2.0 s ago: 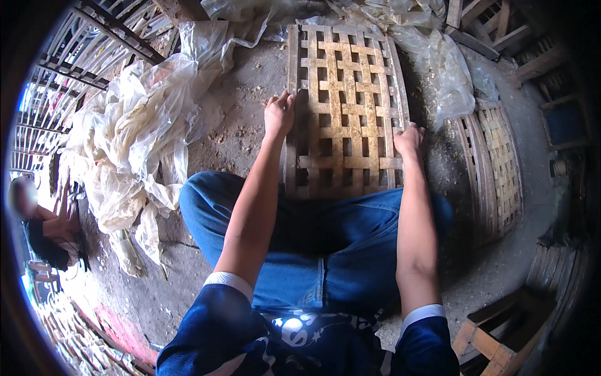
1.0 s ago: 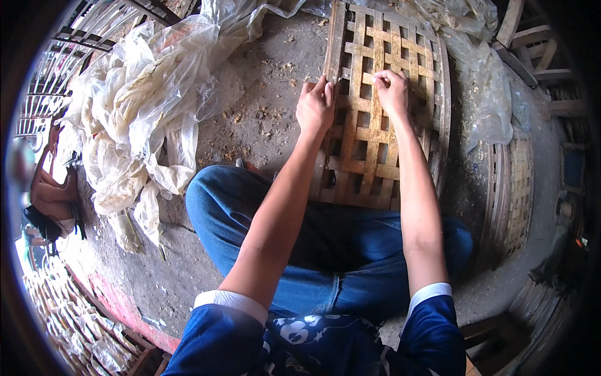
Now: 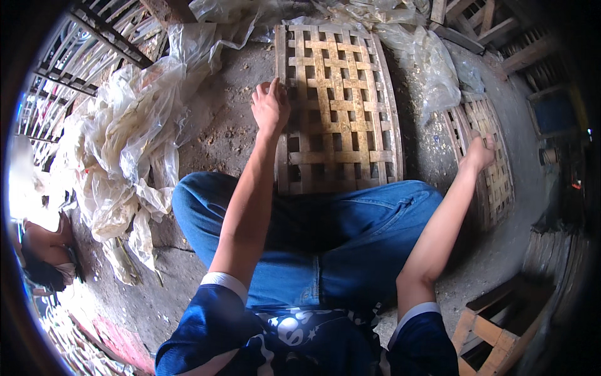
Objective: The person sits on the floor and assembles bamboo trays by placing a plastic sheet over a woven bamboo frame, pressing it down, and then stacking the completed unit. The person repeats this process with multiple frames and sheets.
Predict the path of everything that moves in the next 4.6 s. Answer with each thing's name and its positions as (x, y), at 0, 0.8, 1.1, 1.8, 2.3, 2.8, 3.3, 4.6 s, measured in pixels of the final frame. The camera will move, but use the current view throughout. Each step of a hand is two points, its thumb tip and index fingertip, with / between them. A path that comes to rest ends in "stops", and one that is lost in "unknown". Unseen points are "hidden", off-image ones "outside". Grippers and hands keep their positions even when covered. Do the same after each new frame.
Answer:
left hand: (284, 94)/(278, 79) (288, 88)/(290, 86) (250, 71)/(246, 68) (285, 87)/(281, 84) (237, 63)/(239, 63) (197, 90)/(191, 83) (214, 76)/(210, 68) (260, 76)/(258, 69)
right hand: (471, 127)/(482, 129) (378, 101)/(380, 97) (388, 99)/(389, 95) (421, 98)/(422, 95) (435, 103)/(433, 99) (348, 116)/(350, 105) (298, 141)/(296, 125) (458, 87)/(459, 83)

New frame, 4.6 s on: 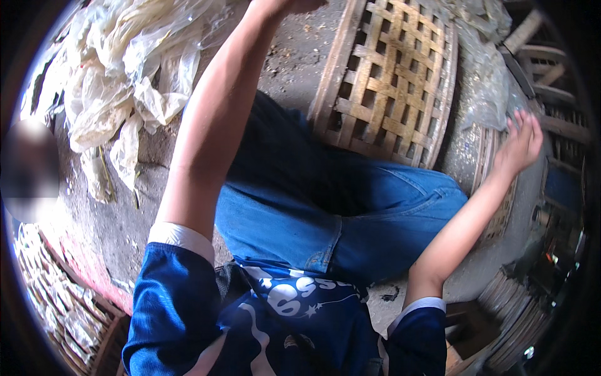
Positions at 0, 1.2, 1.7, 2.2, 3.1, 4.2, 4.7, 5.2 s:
clear plastic sheet: (485, 89) (485, 89) (498, 106) (528, 146) (530, 157) (507, 8) (422, 59) (402, 65)
left hand: (328, 5)/outside (320, 37)/(322, 26) (329, 34)/(332, 22) (327, 31)/(330, 19) (468, 140)/(461, 80) unknown
right hand: (519, 122)/(521, 118) (470, 132)/(473, 139) (514, 122)/(516, 126) (566, 162)/(565, 165) unknown

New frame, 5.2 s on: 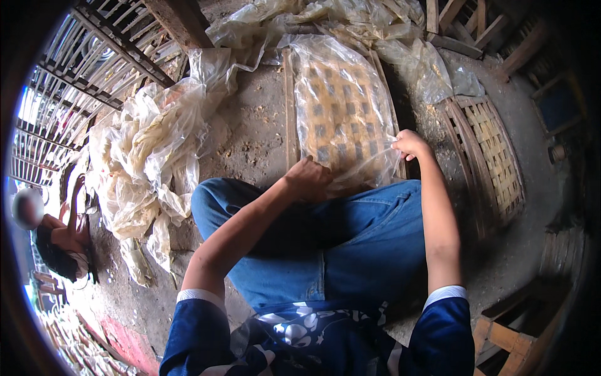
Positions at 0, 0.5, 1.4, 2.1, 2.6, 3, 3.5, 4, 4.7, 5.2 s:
left hand: (328, 192)/(323, 180) (320, 199)/(318, 195) (327, 135)/(320, 112) unknown
right hand: (392, 146)/(396, 148) (391, 156)/(400, 156) (380, 90)/(387, 87) (355, 52)/(354, 63) (368, 52)/(366, 55) (382, 59)/(384, 48) (311, 88)/(309, 71) (365, 122)/(363, 101) (381, 134)/(383, 106) (360, 172)/(359, 138)

